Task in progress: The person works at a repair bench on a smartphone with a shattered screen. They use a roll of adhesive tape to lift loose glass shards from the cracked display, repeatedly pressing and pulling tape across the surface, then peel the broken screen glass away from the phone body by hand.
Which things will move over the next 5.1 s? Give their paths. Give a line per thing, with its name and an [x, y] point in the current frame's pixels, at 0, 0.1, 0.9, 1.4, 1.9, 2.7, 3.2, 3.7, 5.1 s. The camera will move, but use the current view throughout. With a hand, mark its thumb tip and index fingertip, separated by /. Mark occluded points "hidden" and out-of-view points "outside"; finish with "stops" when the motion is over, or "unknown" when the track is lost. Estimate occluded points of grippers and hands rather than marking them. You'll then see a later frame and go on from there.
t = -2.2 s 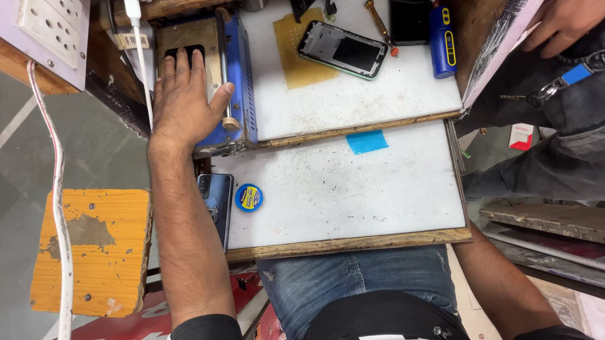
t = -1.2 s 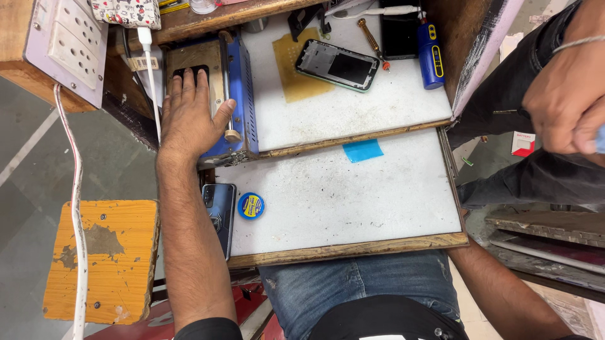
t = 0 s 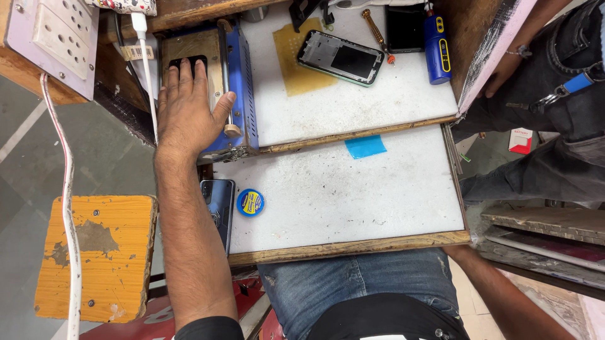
right hand: [425, 189]/[415, 172] [424, 202]/[421, 187] [402, 234]/[381, 212] [329, 236]/[327, 213] [350, 227]/[351, 207] [419, 195]/[424, 183] [434, 169]/[407, 161] [431, 157]/[404, 153] [432, 152]/[407, 150]

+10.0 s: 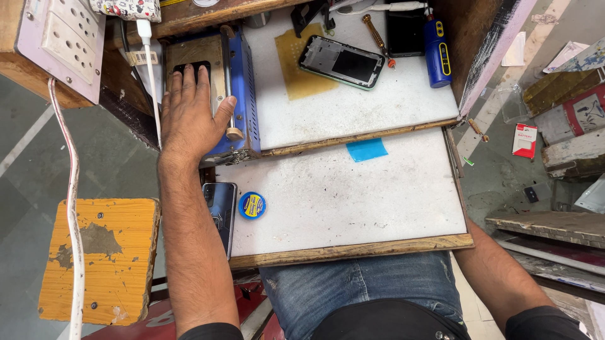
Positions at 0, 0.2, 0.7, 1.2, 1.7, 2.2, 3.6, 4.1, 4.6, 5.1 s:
right hand: [424, 156]/[406, 155] [423, 156]/[404, 156] [425, 154]/[406, 154] [424, 153]/[406, 153] [422, 152]/[405, 152] [423, 152]/[406, 153] [589, 174]/[547, 196] unknown

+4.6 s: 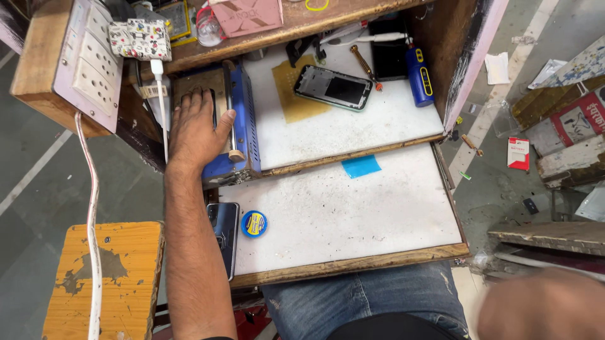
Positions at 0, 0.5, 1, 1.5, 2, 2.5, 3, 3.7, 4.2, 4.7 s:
black phone with shattered screen: [199, 116] [199, 116] [199, 116] [199, 116] [199, 116] [197, 118] [192, 132] [199, 128] [240, 156] [342, 210]
left hand: [233, 110]/[205, 88] [235, 109]/[206, 87] [234, 110]/[205, 89] [233, 110]/[204, 89] [234, 110]/[204, 89] [225, 112]/[206, 97] [214, 159]/[200, 139] [225, 166]/[207, 144] [199, 169]/[209, 160] [330, 176]/[323, 176]
right hand: outside [371, 238]/[367, 246] [377, 229]/[372, 234] [378, 226]/[367, 234] [377, 238]/[375, 241] [376, 233]/[374, 237] [377, 233]/[375, 237] [375, 234]/[374, 237] [375, 228]/[371, 230] [362, 248]/[357, 205]

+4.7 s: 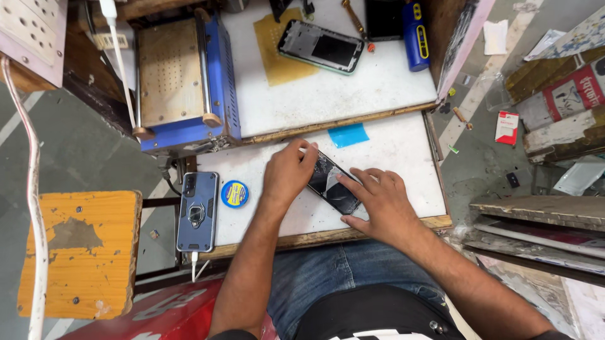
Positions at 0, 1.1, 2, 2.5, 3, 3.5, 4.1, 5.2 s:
black phone with shattered screen: [328, 180] [335, 184] [335, 184] [335, 184] [342, 185] stops
round blue spool with yellow label: [234, 194] [300, 218] [274, 211] [282, 210] [321, 183] [292, 197] hidden [307, 210]
left hand: [316, 145]/[310, 146] [303, 221]/[301, 199] [276, 208]/[285, 202] [296, 205]/[296, 199] [332, 181]/[330, 177] [307, 201]/[318, 184] [315, 202]/[325, 191] [324, 227]/[316, 190]
right hand: [346, 219]/[343, 175] [316, 243]/[305, 213] [406, 124]/[406, 150] [365, 140]/[379, 166] [352, 207]/[357, 212] [393, 137]/[397, 164] [381, 172]/[389, 189] [354, 212]/[346, 178]

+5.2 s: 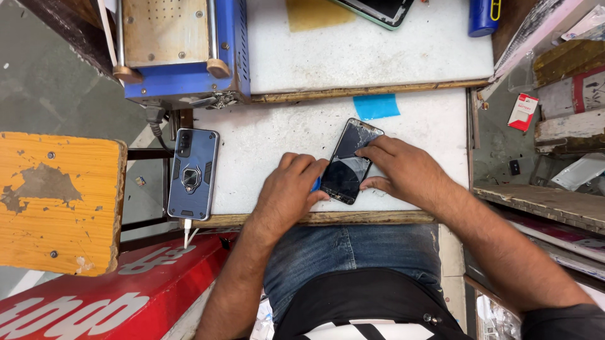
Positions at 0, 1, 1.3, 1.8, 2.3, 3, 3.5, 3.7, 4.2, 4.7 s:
black phone with shattered screen: [351, 161] [348, 153] [348, 153] [348, 153] [348, 152] [349, 150] [354, 147] stops
round blue spool with yellow label: [313, 184] [310, 176] [308, 175] [309, 174] [307, 175] [304, 177] [270, 159] stops
left hand: [328, 202]/[325, 163] [325, 190]/[320, 162] [325, 191]/[321, 158] [327, 190]/[321, 160] [326, 187]/[321, 159] [325, 184]/[316, 165] [340, 180]/[329, 145] [357, 177]/[343, 137] [354, 178]/[337, 136] [354, 178]/[337, 136]
right hand: [362, 190]/[359, 153] [363, 183]/[360, 144] [365, 182]/[367, 144] [366, 182]/[369, 141] [366, 181]/[371, 141] [363, 181]/[369, 142] [356, 176]/[370, 149] [366, 160]/[383, 161] [394, 146]/[420, 163] [406, 163]/[434, 183]

